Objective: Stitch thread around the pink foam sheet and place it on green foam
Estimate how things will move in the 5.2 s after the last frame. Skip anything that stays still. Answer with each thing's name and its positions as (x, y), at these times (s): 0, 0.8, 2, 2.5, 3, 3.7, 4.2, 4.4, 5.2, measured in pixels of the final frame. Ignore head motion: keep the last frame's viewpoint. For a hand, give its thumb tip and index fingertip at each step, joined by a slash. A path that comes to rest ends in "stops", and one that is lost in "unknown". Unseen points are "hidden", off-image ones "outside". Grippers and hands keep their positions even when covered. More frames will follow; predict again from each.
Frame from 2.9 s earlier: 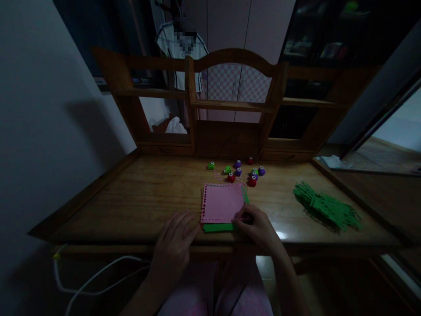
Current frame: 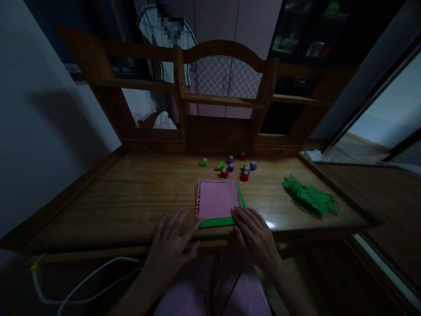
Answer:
left hand: (198, 240)/(203, 220) (198, 240)/(202, 219) (194, 242)/(199, 221) (193, 241)/(198, 220) (191, 239)/(198, 221) (195, 205)/(191, 209) (206, 208)/(207, 205) stops
right hand: (239, 230)/(229, 215) (251, 234)/(240, 217) (242, 228)/(231, 214) (242, 234)/(228, 217) (254, 235)/(242, 220) (214, 216)/(207, 203) (214, 215)/(216, 212) (211, 219)/(211, 216) (207, 220)/(207, 219)

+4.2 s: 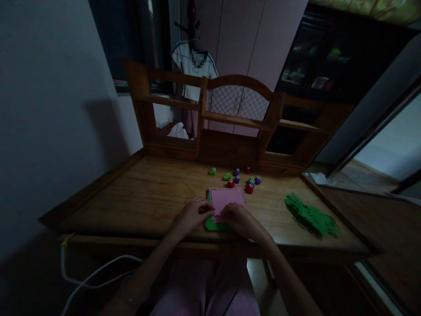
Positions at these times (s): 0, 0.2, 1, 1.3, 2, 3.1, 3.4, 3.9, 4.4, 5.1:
right hand: (221, 220)/(222, 218) (218, 222)/(218, 220) (215, 223)/(214, 222) (214, 224)/(214, 222) (215, 225)/(215, 224) (215, 223)/(215, 222) (217, 225)/(216, 226) (221, 223)/(218, 220) (227, 231)/(225, 228) (227, 224)/(225, 223)

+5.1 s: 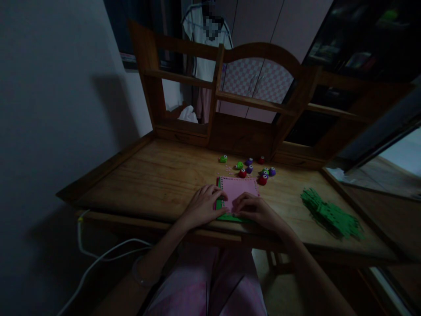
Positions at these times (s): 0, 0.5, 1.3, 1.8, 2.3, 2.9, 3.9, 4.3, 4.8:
narrow perforated pink strip: hidden hidden hidden hidden hidden hidden (256, 231) (266, 236) (264, 236)
left hand: (228, 210)/(227, 200) (230, 210)/(231, 203) (239, 229)/(245, 213) (248, 234)/(248, 213) (249, 231)/(252, 213) (253, 225)/(255, 215) (259, 232)/(259, 212) stops
right hand: (239, 216)/(237, 214) (251, 220)/(244, 208) (252, 217)/(250, 218) (254, 215)/(249, 211) (265, 220)/(259, 211) (263, 217)/(260, 216) (269, 214)/(266, 214) (269, 215)/(264, 208) (269, 215)/(266, 215)

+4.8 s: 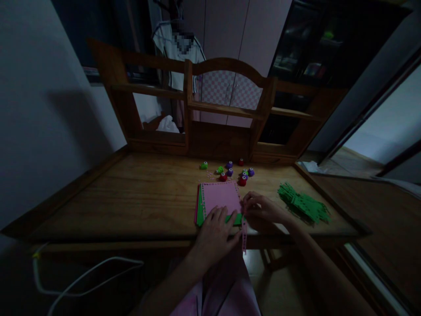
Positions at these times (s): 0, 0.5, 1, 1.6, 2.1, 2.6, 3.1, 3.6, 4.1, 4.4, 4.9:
pink sheet with punched edges: (221, 197) (222, 197) (222, 198) (221, 197) (223, 197) (223, 200) (223, 200) (225, 199) (223, 197) (230, 197) (225, 199)
narrow perforated pink strip: (244, 235) (262, 229) (285, 216) (306, 204) stops
left hand: (241, 232)/(238, 212) (241, 232)/(238, 212) (235, 214)/(235, 212) (232, 209)/(237, 208) (230, 210)/(233, 214) (155, 209)/(150, 206) (293, 203)/(301, 199) (236, 206)/(235, 197) (222, 210)/(225, 212) (223, 202)/(232, 198) (203, 194)/(212, 189)
right hand: (248, 214)/(246, 214) (267, 212)/(264, 213) (311, 204)/(315, 196) (243, 206)/(233, 196) (245, 210)/(232, 195) (241, 207)/(235, 196) (297, 224)/(293, 212) (315, 231)/(313, 223) (284, 222)/(278, 214) (273, 216)/(274, 198) (250, 211)/(240, 202)

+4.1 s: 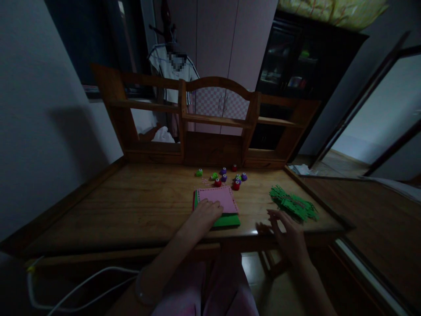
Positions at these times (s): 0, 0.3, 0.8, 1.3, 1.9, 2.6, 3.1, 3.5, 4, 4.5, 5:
left hand: (216, 214)/(219, 215) (217, 204)/(224, 200) (198, 198)/(206, 193) (209, 223)/(210, 220) (210, 216)/(210, 218) (211, 216)/(211, 219) (212, 216)/(213, 215) (206, 225)/(222, 219) (191, 230)/(205, 223) (199, 228)/(212, 216) (212, 219)/(206, 218)
right hand: (274, 220)/(268, 213) (263, 215)/(262, 198) (242, 211)/(232, 204) (228, 219)/(223, 218) (225, 215)/(225, 217) stops

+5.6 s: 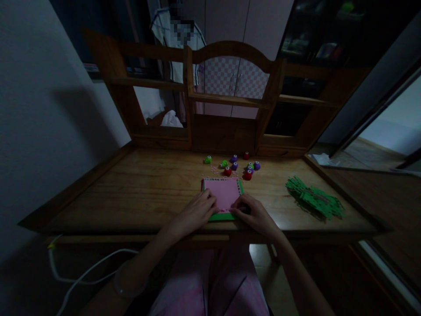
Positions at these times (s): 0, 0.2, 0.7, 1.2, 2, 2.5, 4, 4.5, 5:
left hand: (219, 208)/(216, 210) (219, 208)/(217, 209) (219, 209)/(217, 205) (211, 213)/(214, 193) (221, 233)/(228, 212) (214, 237)/(220, 216) (220, 240)/(220, 216) (214, 238)/(217, 217) (212, 240)/(216, 217)
right hand: (235, 210)/(235, 209) (234, 210)/(235, 209) (235, 210)/(235, 210) (235, 210)/(235, 209) (234, 210)/(235, 209) (234, 209)/(235, 209) (250, 225)/(239, 211) (251, 229)/(242, 213) (251, 230)/(242, 214)

